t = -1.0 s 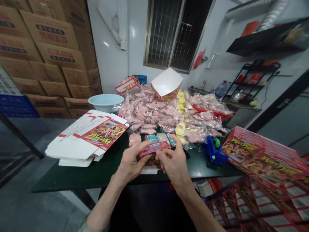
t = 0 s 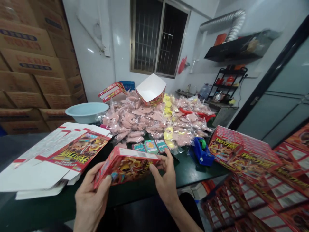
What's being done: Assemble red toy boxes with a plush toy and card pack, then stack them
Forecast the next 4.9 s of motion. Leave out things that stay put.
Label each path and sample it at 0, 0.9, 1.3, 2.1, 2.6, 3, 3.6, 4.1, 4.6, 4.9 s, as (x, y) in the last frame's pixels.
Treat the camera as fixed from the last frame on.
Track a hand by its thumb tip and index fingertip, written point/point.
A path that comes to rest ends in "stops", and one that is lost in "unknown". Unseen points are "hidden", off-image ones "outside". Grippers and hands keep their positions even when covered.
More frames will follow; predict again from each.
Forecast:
red toy box: (128, 167) (131, 165) (132, 165) (139, 175) (146, 172) (147, 177) (142, 174) (132, 173) (103, 182) (103, 181)
bagged yellow plush toy: (168, 133) (168, 133) (174, 119) (163, 136) (150, 155) (147, 159) (139, 169) hidden hidden hidden
right hand: (153, 165)/(165, 149) (172, 123)/(172, 125) (175, 115)/(178, 116) unknown

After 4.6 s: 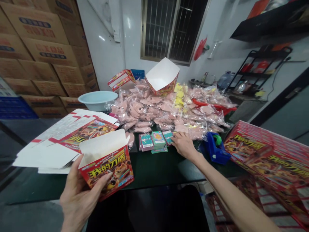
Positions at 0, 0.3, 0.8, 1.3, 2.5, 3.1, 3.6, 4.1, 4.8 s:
red toy box: (107, 169) (107, 168) (108, 170) (107, 170) (130, 172) (130, 168) (131, 169) (129, 171) (126, 175)
teal trading cards: (168, 137) (170, 137) (161, 136) (160, 137) (132, 154) (132, 156) (132, 156) hidden hidden
left hand: (108, 171)/(80, 156) (108, 172)/(80, 155) (108, 173)/(80, 156) (107, 172)/(81, 156) (129, 177)/(112, 151) (123, 173)/(114, 157) (114, 160)/(116, 157) (114, 159)/(112, 159) (116, 159)/(118, 162)
right hand: (173, 142)/(171, 142) (175, 141)/(173, 143) (163, 138)/(160, 137) (162, 141)/(161, 140) (142, 154)/(136, 148) (148, 158)/(152, 145) (150, 158)/(145, 158) (149, 159)/(146, 157) (144, 162)/(138, 160)

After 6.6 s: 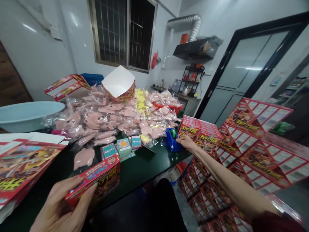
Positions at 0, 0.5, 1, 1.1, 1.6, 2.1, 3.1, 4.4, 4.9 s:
red toy box: (97, 180) (97, 181) (97, 181) (97, 181) (92, 186) (91, 188) (101, 178) (225, 107) (209, 113)

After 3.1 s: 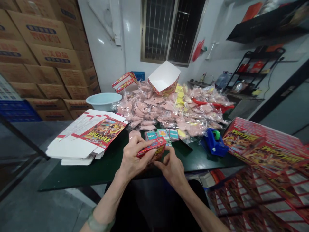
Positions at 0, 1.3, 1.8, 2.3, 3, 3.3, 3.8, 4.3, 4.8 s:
red toy box: (153, 150) outside (289, 116) (283, 116) (269, 117) (254, 121) hidden hidden hidden
bundle of red toy boxes: (265, 148) (265, 148) (265, 148) (265, 148) (265, 148) (265, 148) (265, 148) (265, 148) (256, 137)
left hand: (151, 149)/(154, 141) (243, 130)/(253, 124) (248, 132)/(249, 127) (242, 133)/(248, 131) (240, 134)/(245, 125) (244, 134)/(240, 125) (240, 134)/(253, 123) (251, 136)/(245, 127) (249, 126)/(248, 124)
right hand: (157, 160)/(164, 148) outside outside/(306, 127) (307, 126)/(300, 124) (285, 115)/(278, 113) (262, 121)/(259, 120) (249, 132)/(255, 121) (282, 115)/(280, 108) (261, 140)/(265, 129)

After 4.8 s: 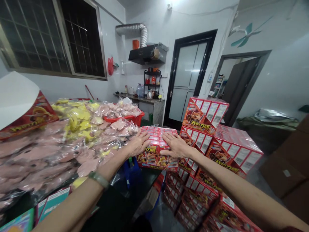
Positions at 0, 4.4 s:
bundle of red toy boxes: (157, 149) outside
left hand: (150, 141)/(151, 137) (119, 191)/(140, 180)
right hand: (159, 153)/(161, 136) (139, 153)/(140, 151)

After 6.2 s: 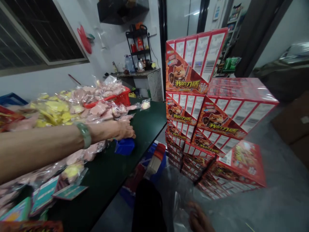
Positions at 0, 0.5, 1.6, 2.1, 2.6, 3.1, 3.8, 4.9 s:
blue tape dispenser: (127, 139) (125, 142) (104, 165) stops
clear plastic bag: (182, 214) outside hidden hidden hidden hidden hidden hidden
right hand: (188, 214)/(185, 206) (202, 202)/(198, 203) unknown

